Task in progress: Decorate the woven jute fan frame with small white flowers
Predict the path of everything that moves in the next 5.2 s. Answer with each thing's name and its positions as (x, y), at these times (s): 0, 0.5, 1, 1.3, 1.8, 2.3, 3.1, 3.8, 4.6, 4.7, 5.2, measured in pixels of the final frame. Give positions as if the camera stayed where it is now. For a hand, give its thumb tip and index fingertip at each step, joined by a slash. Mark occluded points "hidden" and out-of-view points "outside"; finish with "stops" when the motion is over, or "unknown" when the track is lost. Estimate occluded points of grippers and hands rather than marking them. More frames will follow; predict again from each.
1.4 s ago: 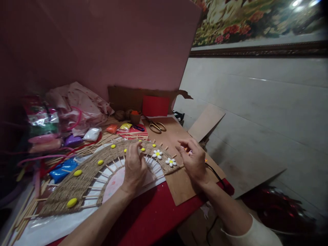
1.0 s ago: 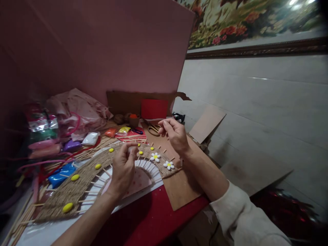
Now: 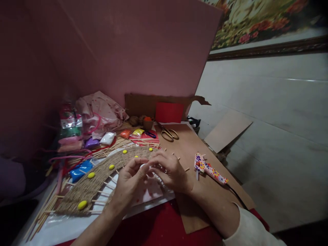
lump of white clay: (142, 167) (143, 168) (142, 169) hidden hidden hidden hidden hidden hidden (141, 180) hidden
small white clay petal: hidden hidden hidden (157, 162) hidden hidden (150, 166) stops
left hand: (151, 166)/(148, 162) (150, 166)/(147, 166) (151, 168)/(144, 169) (144, 160)/(140, 158) (150, 164)/(146, 175) (150, 164)/(146, 176) (150, 164)/(149, 173) (151, 164)/(147, 177) (151, 165)/(147, 175) (149, 163)/(146, 175) (150, 166)/(145, 178)
right hand: (151, 168)/(148, 167) (152, 168)/(149, 169) (150, 171)/(147, 171) (158, 161)/(156, 164) (150, 167)/(149, 167) (150, 168)/(151, 166) (150, 168)/(151, 168) (150, 170)/(149, 169) (149, 172)/(148, 167) (151, 169)/(150, 168) (151, 169)/(148, 166)

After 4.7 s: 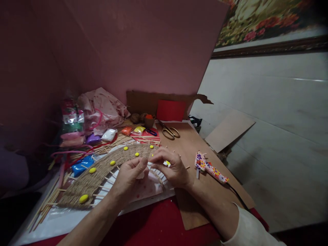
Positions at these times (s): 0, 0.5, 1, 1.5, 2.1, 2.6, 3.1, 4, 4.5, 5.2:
small white clay petal: (150, 164) (151, 164) (152, 163) (151, 163) (151, 164) (151, 162) (149, 160) (152, 162) (151, 163) (158, 153)
right hand: (152, 165)/(150, 165) (152, 165)/(148, 163) (151, 166)/(152, 165) (153, 163)/(151, 165) (152, 164)/(151, 164) (153, 163)/(151, 161) (155, 166)/(148, 158) (153, 164)/(152, 163) (151, 166)/(150, 164) (159, 153)/(158, 152)

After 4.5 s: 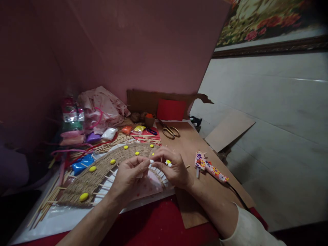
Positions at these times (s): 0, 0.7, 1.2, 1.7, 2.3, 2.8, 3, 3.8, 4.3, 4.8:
small white clay petal: (152, 161) (159, 151) (168, 147) (168, 149) stops
left hand: (152, 160)/(148, 168) (149, 157)/(147, 164) (160, 159)/(159, 165) (158, 161)/(158, 163) (157, 161)/(158, 164) stops
right hand: (152, 165)/(151, 162) (160, 152)/(159, 151) (170, 148)/(168, 147) (169, 150)/(166, 149) (172, 150)/(165, 150) (174, 150)/(166, 152) (175, 150)/(166, 150) (174, 153)/(168, 152) (170, 149)/(166, 149) (172, 150)/(166, 149)

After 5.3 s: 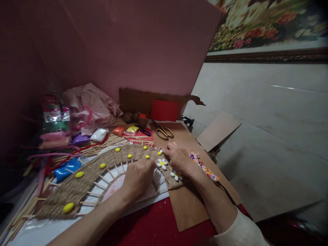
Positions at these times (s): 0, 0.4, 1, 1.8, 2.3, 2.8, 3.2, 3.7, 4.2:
left hand: (152, 165)/(152, 169) (152, 165)/(152, 169) (153, 165)/(152, 170) (152, 165)/(152, 170) (153, 166)/(152, 169) (153, 165)/(152, 170) (153, 165)/(152, 170) (154, 162)/(156, 158) (152, 156)/(150, 149)
right hand: (167, 154)/(163, 153) (169, 152)/(161, 151) (168, 151)/(162, 153) (166, 151)/(159, 147) (160, 152)/(159, 151) (165, 152)/(159, 149) (168, 154)/(160, 148) (167, 151)/(160, 148) (153, 157)/(152, 152)

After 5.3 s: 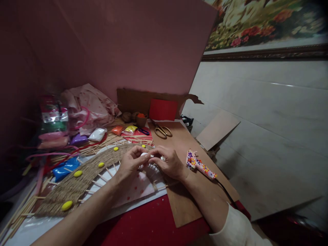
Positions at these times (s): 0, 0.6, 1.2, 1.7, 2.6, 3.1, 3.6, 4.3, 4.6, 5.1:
lump of white clay: (145, 156) (145, 156) (147, 155) (148, 155) (145, 160) (143, 163) (142, 156) hidden hidden hidden
small white clay petal: hidden (156, 151) (154, 151) (153, 152) (151, 153) (148, 152) (149, 153) (151, 155) stops
left hand: (151, 154)/(146, 154) (147, 148)/(147, 152) (153, 157)/(148, 162) (152, 154)/(149, 159) (151, 153)/(148, 162) (147, 148)/(150, 162) (152, 156)/(152, 150) (152, 153)/(150, 158) stops
right hand: (150, 158)/(149, 158) (158, 149)/(155, 151) (149, 162)/(147, 157) (154, 153)/(148, 150) (153, 153)/(147, 150) (152, 155)/(146, 152) (151, 156)/(149, 154) (150, 158)/(148, 151) (150, 157)/(150, 155) (152, 155)/(151, 155)

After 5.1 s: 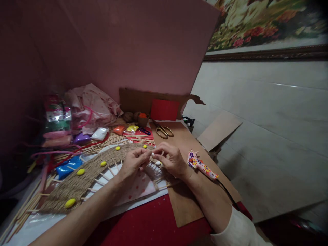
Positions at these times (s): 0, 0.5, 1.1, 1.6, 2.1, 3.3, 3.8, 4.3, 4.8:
small white clay petal: (153, 154) (163, 152) stops
left hand: (152, 151)/(150, 159) (154, 153)/(154, 156) (154, 153)/(153, 156) (154, 153)/(153, 157) (154, 154)/(153, 157) (154, 154)/(153, 158) (153, 154)/(152, 152) (150, 153)/(149, 150) (149, 153)/(149, 148)
right hand: (154, 155)/(152, 155) (164, 153)/(164, 153) (163, 153)/(162, 153) (162, 153)/(161, 153) (170, 154)/(162, 155) (170, 153)/(161, 153) (170, 149)/(164, 146) (168, 149)/(162, 148) (167, 150)/(159, 150)

